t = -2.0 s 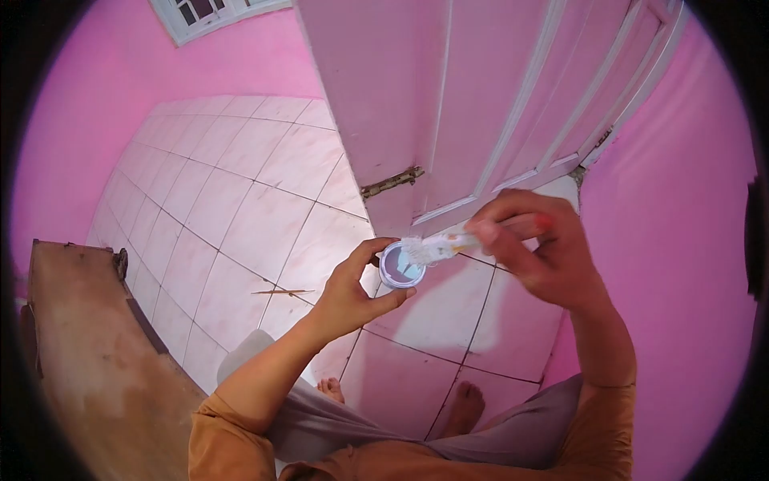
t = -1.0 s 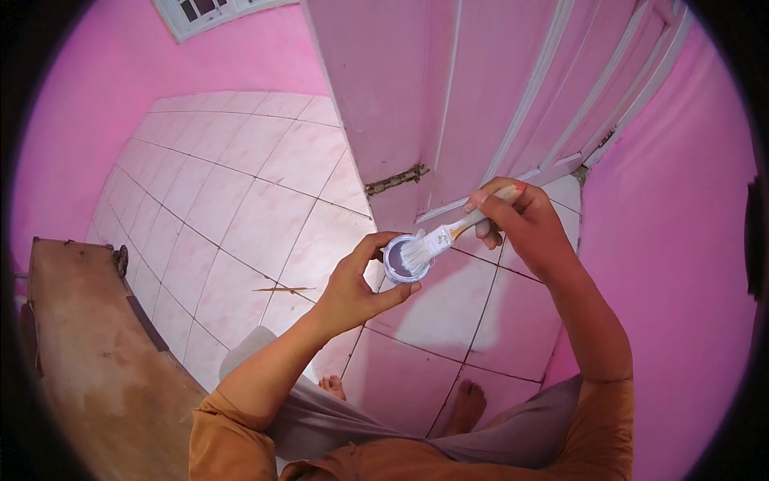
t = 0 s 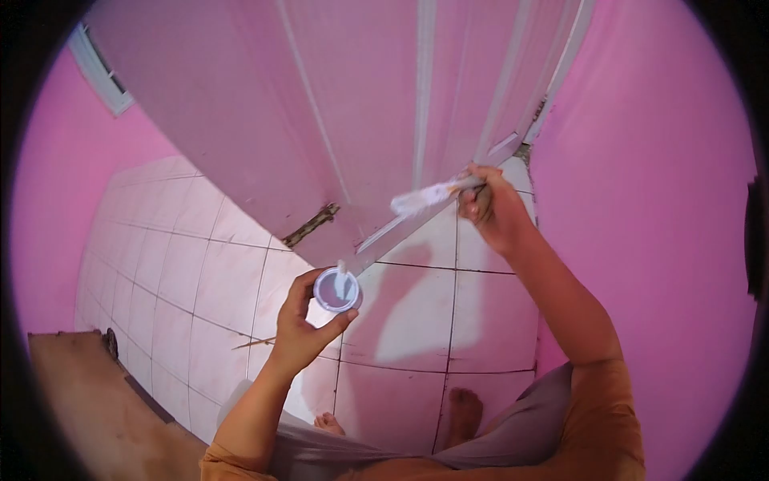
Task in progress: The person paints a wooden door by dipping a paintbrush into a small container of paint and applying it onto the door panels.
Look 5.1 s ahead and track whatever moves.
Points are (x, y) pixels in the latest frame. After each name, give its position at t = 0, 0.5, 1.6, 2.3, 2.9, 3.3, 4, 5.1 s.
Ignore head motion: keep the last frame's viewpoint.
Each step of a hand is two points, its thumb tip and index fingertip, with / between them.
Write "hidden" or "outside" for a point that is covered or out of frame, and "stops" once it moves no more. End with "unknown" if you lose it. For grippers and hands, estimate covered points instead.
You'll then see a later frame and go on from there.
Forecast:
paintbrush with red-tipped wooden handle: (445, 190) (489, 178) (485, 160) (519, 131) (509, 112) (482, 165) (473, 185) (487, 157)
right hand: (471, 168)/(470, 178) (502, 167)/(498, 175) (495, 155)/(489, 163) (533, 128)/(524, 133) (532, 125)/(522, 127) (494, 157)/(492, 164) (485, 178)/(481, 186) (495, 153)/(492, 160)

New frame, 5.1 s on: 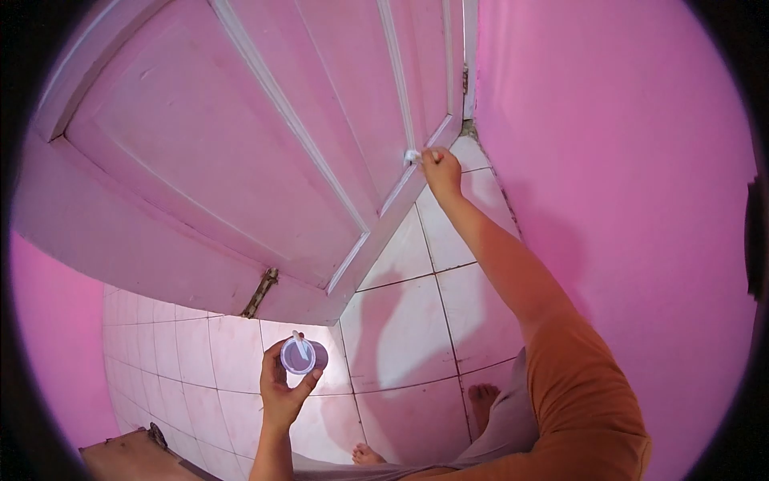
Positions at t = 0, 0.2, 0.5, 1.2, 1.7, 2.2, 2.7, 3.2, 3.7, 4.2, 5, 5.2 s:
paintbrush with red-tipped wooden handle: (419, 156) (417, 115) (426, 79) (427, 94) (413, 83) (426, 163) (414, 183) (401, 208) (394, 215) (437, 183) (289, 350) (287, 358)
right hand: (425, 149)/(427, 156) (424, 106)/(423, 114) (446, 82)/(434, 86) (433, 94)/(431, 97) (414, 88)/(414, 79) (425, 164)/(427, 158) (416, 174)/(416, 183) (407, 195)/(407, 203) (402, 212)/(399, 208) (441, 174)/(443, 178) (286, 342)/(297, 339) (282, 354)/(296, 349)

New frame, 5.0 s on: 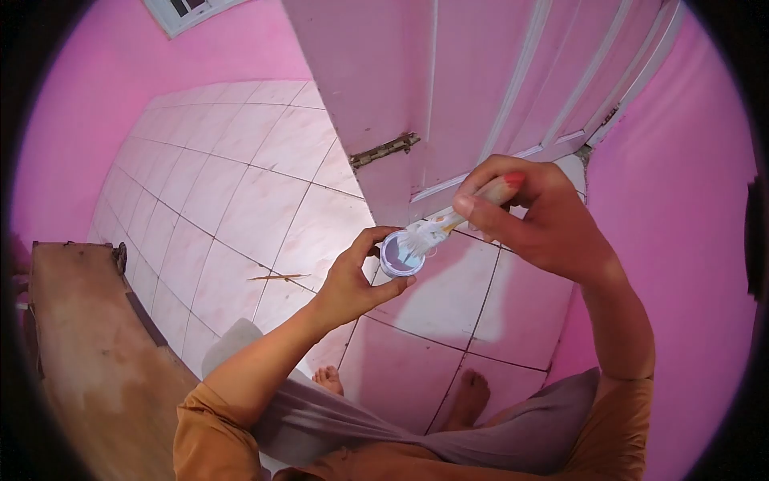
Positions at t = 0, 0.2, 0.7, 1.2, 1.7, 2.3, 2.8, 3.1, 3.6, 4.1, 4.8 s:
paintbrush with red-tipped wooden handle: (454, 218) (431, 226) (411, 235) (440, 213) (457, 209) (543, 188) (508, 198) (548, 178) (491, 202) (503, 191) (559, 173)
small paint container: (402, 255) (399, 255) (397, 256) (393, 249) (399, 240) (400, 240) (418, 243) (432, 244) (437, 246) stops
left hand: (412, 282)/(398, 232) (408, 284)/(396, 231) (404, 285)/(393, 233) (404, 277)/(391, 227) (411, 270)/(398, 219) (410, 267)/(397, 216) (424, 270)/(413, 220) (444, 269)/(424, 222) unknown
right hand: (466, 205)/(469, 210) (435, 218)/(447, 223) (408, 233)/(428, 233) (460, 178)/(463, 193) (482, 183)/(479, 199) (565, 190)/(555, 191) (523, 204)/(518, 202) (550, 188)/(546, 184) (501, 214)/(498, 208) (503, 202)/(503, 197) (551, 180)/(550, 178)

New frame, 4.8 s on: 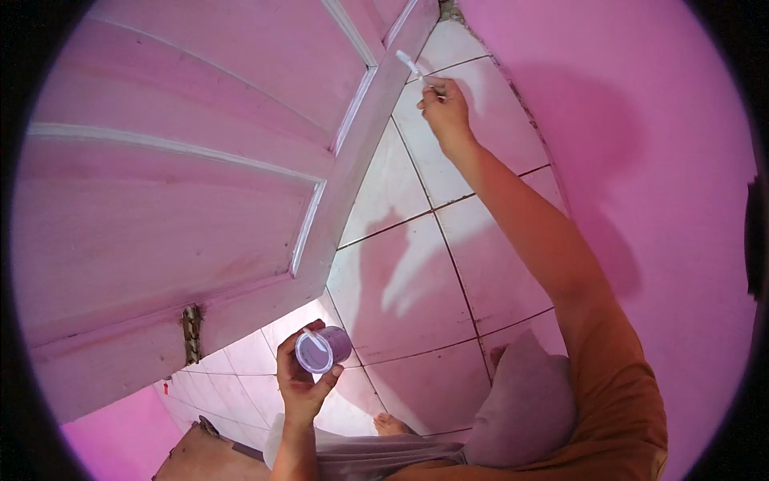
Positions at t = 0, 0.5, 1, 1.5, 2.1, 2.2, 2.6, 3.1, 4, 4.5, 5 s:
paintbrush with red-tipped wooden handle: (421, 76) (359, 227) (400, 108) (384, 160) (363, 233) (362, 227) (404, 114) (361, 218) (381, 181) (351, 260) (431, 92)
small paint container: (322, 349) (320, 347) (319, 346) (315, 346) (316, 345) (315, 346) (314, 347) (312, 350) (309, 356) stops
right hand: (418, 94)/(417, 91) (378, 226)/(372, 220) (402, 126)/(403, 118) (397, 163)/(393, 161) (379, 237)/(373, 234) (381, 227)/(374, 224) (405, 134)/(406, 127) (379, 222)/(373, 220) (392, 191)/(391, 186) (365, 259)/(364, 256) (430, 109)/(429, 104)

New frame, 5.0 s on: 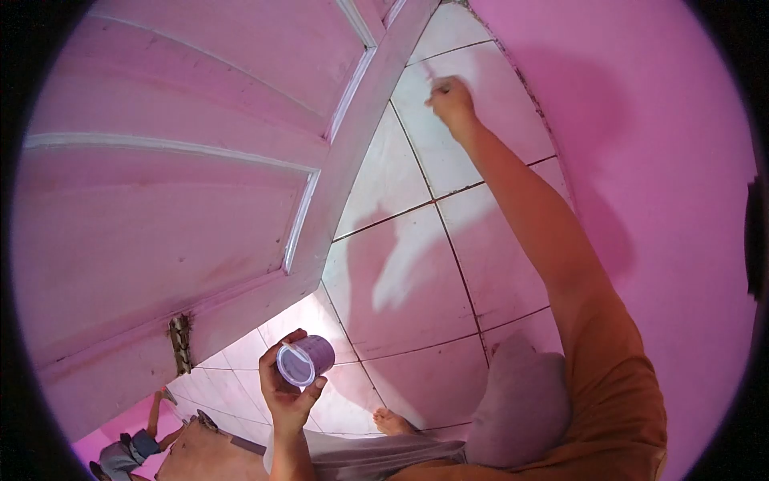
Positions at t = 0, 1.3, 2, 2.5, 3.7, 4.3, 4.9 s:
paintbrush with red-tipped wooden handle: (433, 77) (332, 275) (347, 243) (361, 231) outside (222, 474) (220, 466)
small paint container: (305, 361) (289, 412) (295, 410) (296, 397) (263, 438) (264, 434) (261, 428)
left hand: (329, 380)/(285, 342) (317, 428)/(266, 394) (323, 426)/(274, 393) (325, 412)/(274, 379) (293, 452)/(240, 423) (291, 446)/(241, 420) (289, 442)/(240, 415)
right hand: (432, 94)/(431, 89) (351, 281)/(344, 275) (366, 245)/(361, 239) (375, 223)/(385, 221) outside (218, 478)/(227, 470) (208, 469)/(219, 456)

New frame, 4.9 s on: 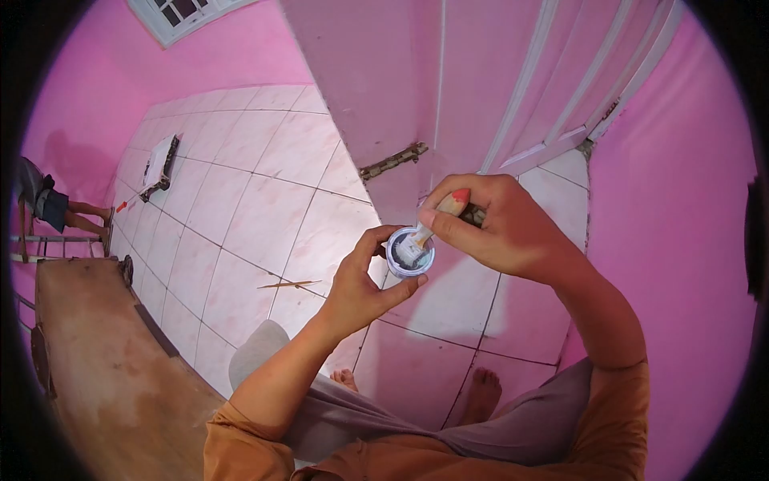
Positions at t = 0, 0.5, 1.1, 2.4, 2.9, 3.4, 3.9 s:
paintbrush with red-tipped wooden handle: (430, 228) (477, 214) (520, 184) (617, 65) (562, 130) (576, 109) (539, 165)
small paint container: (410, 254) (426, 247) (446, 242) (428, 247) (431, 251) stops
left hand: (421, 281)/(404, 231) (439, 277)/(420, 226) (461, 267)/(440, 221) (441, 276)/(422, 228) (444, 280)/(426, 231) unknown
right hand: (437, 215)/(441, 220) (507, 185)/(496, 194) (557, 171)/(541, 179) (623, 84)/(623, 82) (565, 131)/(570, 129) (581, 122)/(580, 122) (547, 166)/(551, 167)

